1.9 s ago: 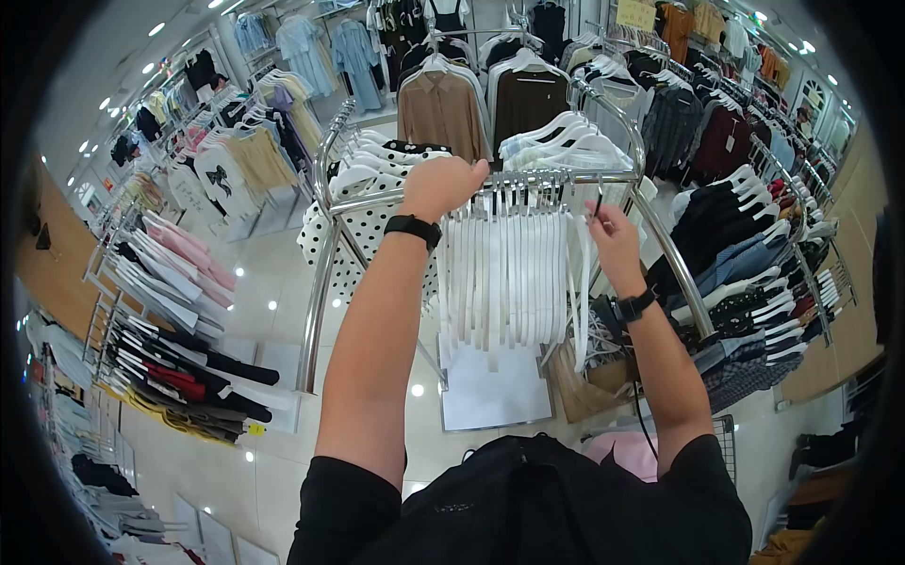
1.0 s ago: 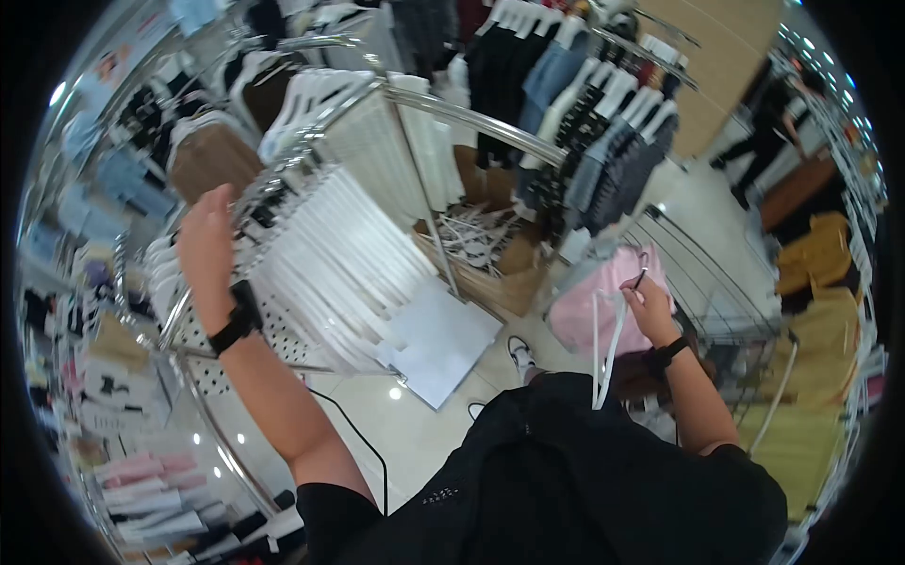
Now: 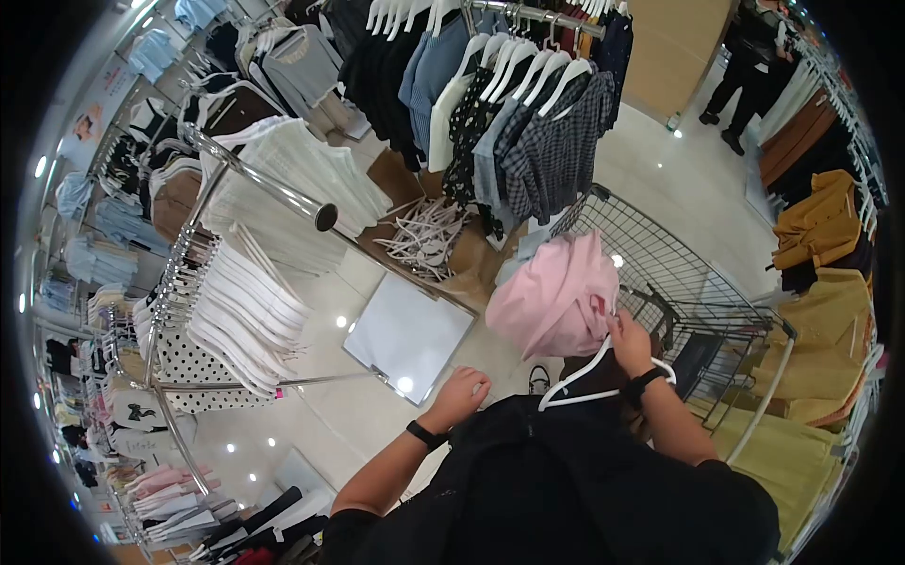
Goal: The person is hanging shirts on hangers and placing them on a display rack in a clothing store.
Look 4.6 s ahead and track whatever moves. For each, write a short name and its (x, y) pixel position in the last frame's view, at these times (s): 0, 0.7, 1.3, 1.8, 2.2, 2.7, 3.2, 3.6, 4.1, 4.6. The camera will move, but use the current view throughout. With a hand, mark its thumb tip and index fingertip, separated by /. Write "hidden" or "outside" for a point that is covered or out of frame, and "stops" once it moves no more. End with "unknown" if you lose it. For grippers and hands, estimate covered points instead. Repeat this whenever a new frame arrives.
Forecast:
white clothes hanger: (608, 364) (641, 372) (661, 371) (560, 285) (443, 367) (421, 405) (401, 441) (334, 480) (336, 499) (344, 507)
pink printed T-shirt: (554, 297) (560, 292) (562, 298) (460, 389) (389, 388) (436, 421) (416, 411) (434, 401) (426, 431) (425, 430)
left hand: (487, 382)/(485, 381) (576, 312)/(561, 288) (575, 287)/(584, 273) (406, 441)/(424, 406) (270, 501)/(287, 462) (341, 525)/(343, 517) (283, 500)/(295, 498) (348, 514)/(332, 499) (367, 515)/(369, 509) (386, 533)/(382, 527)
right hand: (611, 318)/(614, 315) (656, 328)/(651, 331) (685, 333)/(672, 345) (583, 319)/(574, 276) (456, 426)/(448, 383) (432, 437)/(426, 427) (418, 448)/(420, 449) (350, 484)/(350, 481) (361, 517)/(365, 510) (395, 535)/(380, 519)

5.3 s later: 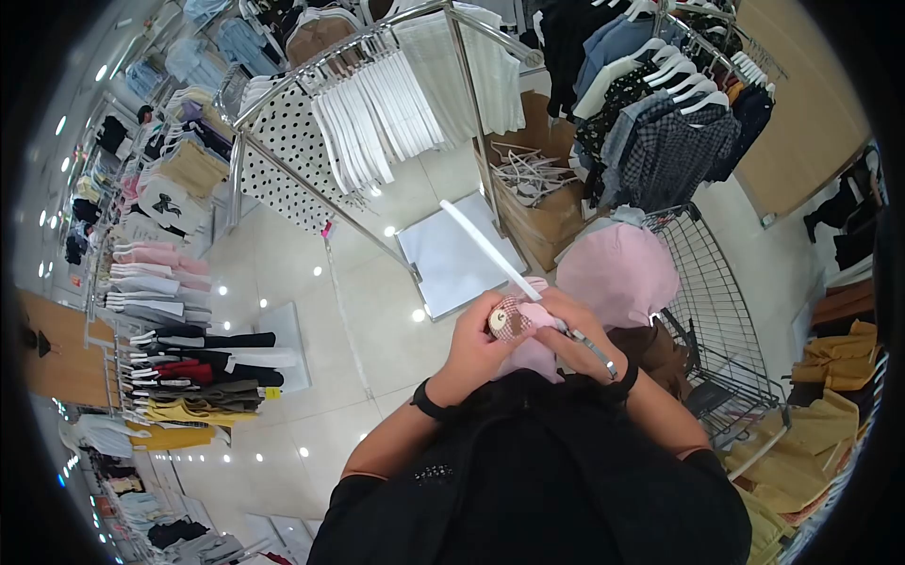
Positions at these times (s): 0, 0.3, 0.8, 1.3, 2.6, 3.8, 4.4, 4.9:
white clothes hanger: (520, 282) (568, 273) (553, 269) (542, 258) (429, 180) (444, 282) (474, 204) (526, 184)
pink printed T-shirt: (520, 332) (536, 315) (538, 318) (522, 308) (458, 288) (404, 328) (459, 279) (516, 244)
left hand: (530, 326)/(517, 306) (544, 315)/(525, 288) (536, 318)/(523, 273) (525, 308)/(512, 276) (451, 327)/(460, 317) (439, 310)/(450, 304) (417, 268)/(419, 253) (466, 264)/(462, 271)
right hand: (533, 332)/(526, 310) (546, 328)/(553, 288) (550, 322)/(548, 279) (538, 304)/(535, 273) (448, 231)/(454, 218) (444, 310)/(447, 293) (488, 237)/(481, 230) (544, 215)/(531, 206)

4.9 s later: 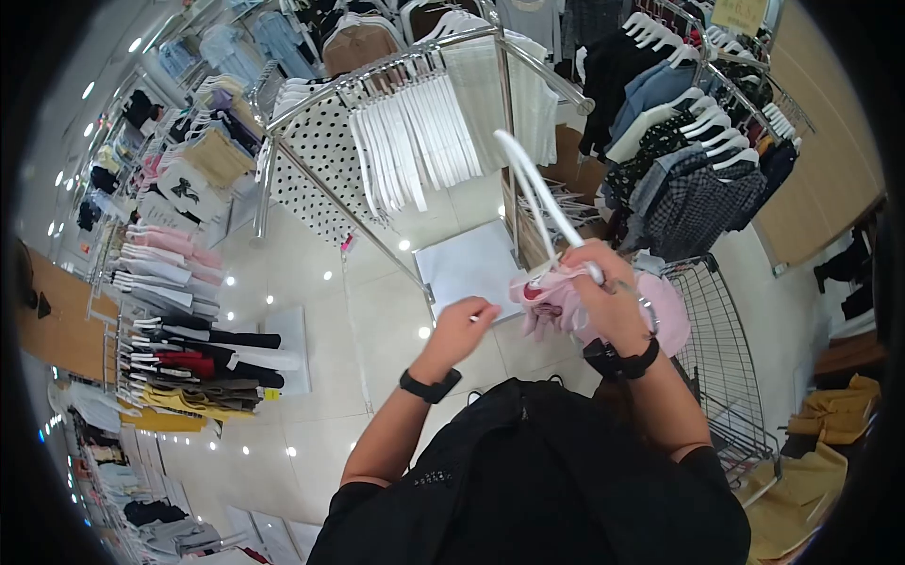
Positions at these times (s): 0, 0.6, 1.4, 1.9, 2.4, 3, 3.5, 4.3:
white clothes hanger: (568, 240) (539, 302) (574, 304) (602, 275) (531, 269) (513, 339) (494, 352) (449, 320)
pink printed T-shirt: (552, 299) (530, 371) (502, 321) (508, 334) (481, 335) (490, 343) (506, 368) (485, 335)
left hand: (494, 307)/(489, 312) (536, 341)/(543, 327) (464, 280)/(463, 281) (494, 284)/(502, 298) (472, 281)/(495, 292) (445, 321)/(443, 329) (472, 365)/(471, 353) (412, 349)/(415, 341)
right hand: (582, 273)/(571, 263) (554, 329)/(546, 319) (584, 325)/(581, 314) (631, 275)/(620, 266) (592, 242)/(567, 271) (534, 314)/(546, 327) (496, 333)/(510, 340) (452, 329)/(468, 319)

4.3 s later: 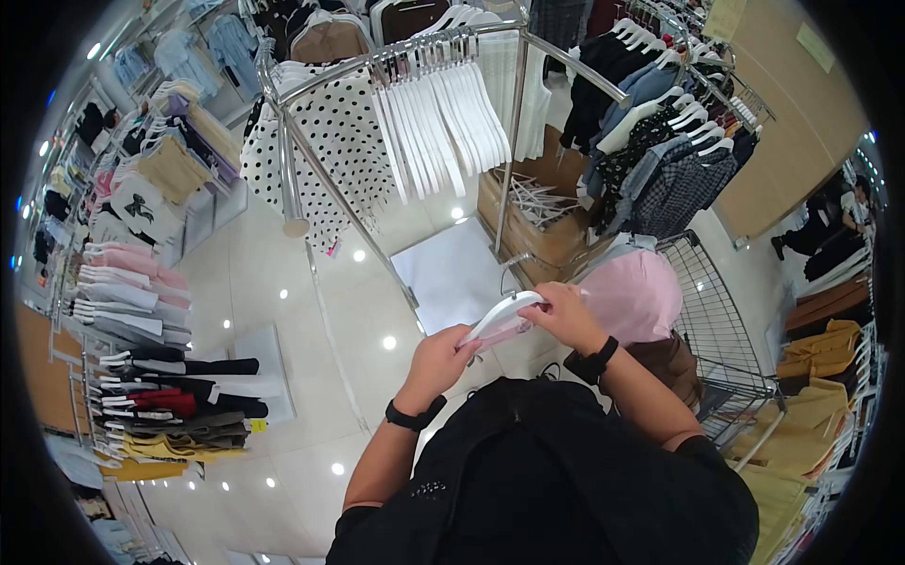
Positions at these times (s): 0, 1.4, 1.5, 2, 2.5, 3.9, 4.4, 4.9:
white clothes hanger: (515, 307) (532, 103) (536, 106) (539, 102) (528, 90) stops
pink printed T-shirt: (506, 328) (495, 175) (501, 180) (528, 162) (516, 159) stops
white clothes hanger: hidden hidden hidden hidden hidden (559, 270) (623, 352) (727, 357)
left hand: (481, 343)/(479, 335) (450, 360)/(450, 365) (450, 362)/(450, 367) (451, 349)/(450, 354) (449, 348)/(452, 354) (445, 394)/(446, 397) (495, 378)/(493, 383) (679, 328)/(681, 322)
right hand: (523, 315)/(532, 303) (546, 94)/(545, 92) (545, 89)/(548, 90) (550, 94)/(551, 82) (501, 114)/(499, 98) (571, 292)/(578, 297) (634, 353)/(635, 363) (730, 361)/(723, 369)

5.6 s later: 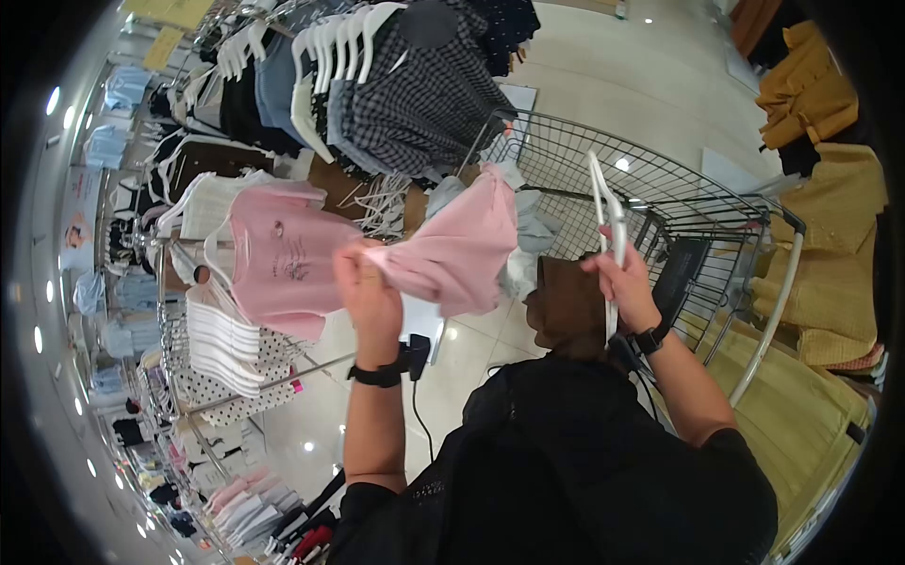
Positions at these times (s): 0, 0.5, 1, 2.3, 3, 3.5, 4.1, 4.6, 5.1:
white clothes hanger: (611, 240) (473, 203) (324, 378) (367, 425) (377, 447) (407, 432) (466, 445) (413, 463) (360, 457)
pink printed T-shirt: (455, 254) (408, 338) (395, 366) (384, 455) (409, 481) (394, 493) (383, 462) (425, 446) (402, 441)
left hand: (366, 251)/(364, 246) (260, 372)/(259, 370) (311, 430)/(306, 426) (330, 508)/(327, 501) (340, 519)/(340, 517) (326, 525)/(326, 523) (317, 508)/(318, 507) (361, 468)/(363, 466) (341, 495)/(337, 493)
right hand: (606, 248)/(601, 235) (472, 271)/(469, 265) (362, 413)/(343, 411) (377, 438)/(365, 407) (367, 444)/(347, 418) (388, 419)/(377, 403) (423, 421)/(432, 411) (409, 461)/(404, 451) (375, 474)/(367, 465)

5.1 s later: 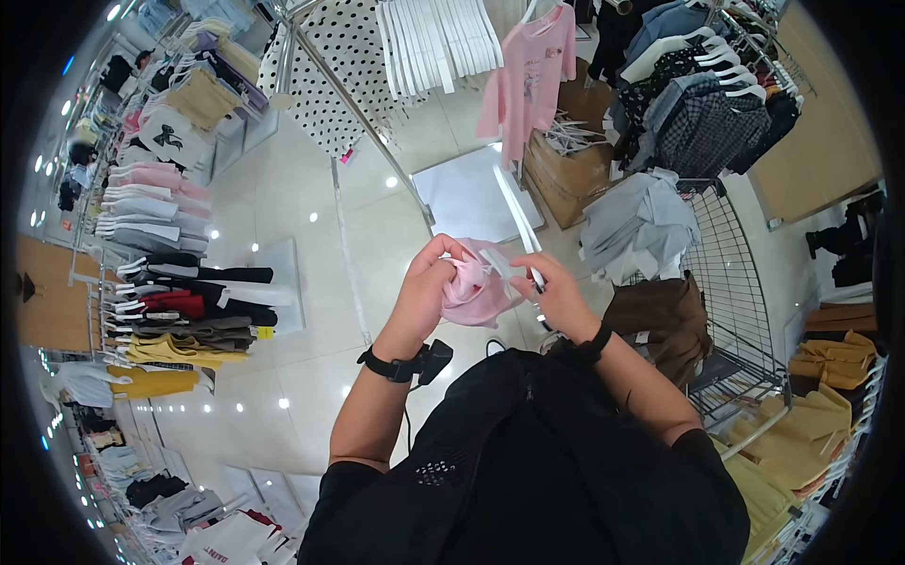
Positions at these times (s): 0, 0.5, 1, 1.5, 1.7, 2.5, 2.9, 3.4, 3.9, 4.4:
white clothes hanger: (527, 247) (549, 275) (570, 215) (592, 208) (657, 212) (567, 277) (591, 265) (630, 227) (584, 144) (554, 117)
pink printed T-shirt: (475, 285) (502, 315) (532, 336) (506, 312) (504, 302) (522, 305) (586, 278) (624, 241) (584, 170) (531, 125)
left hand: (452, 263)/(458, 256) (482, 280)/(492, 276) (535, 316)/(542, 326) (471, 265)/(481, 278) (485, 262)/(495, 275) (445, 277)/(442, 263) (562, 252)/(569, 244) (600, 217)/(605, 214) (551, 162)/(547, 158) (511, 120)/(507, 120)
right hand: (514, 280)/(516, 262) (549, 299)/(547, 290) (556, 247)/(550, 234) (675, 205)/(642, 223) (690, 198)/(665, 224) (598, 246)/(595, 265) (588, 248)/(594, 256) (641, 206)/(642, 217) (602, 130)/(608, 129) (583, 125)/(589, 120)

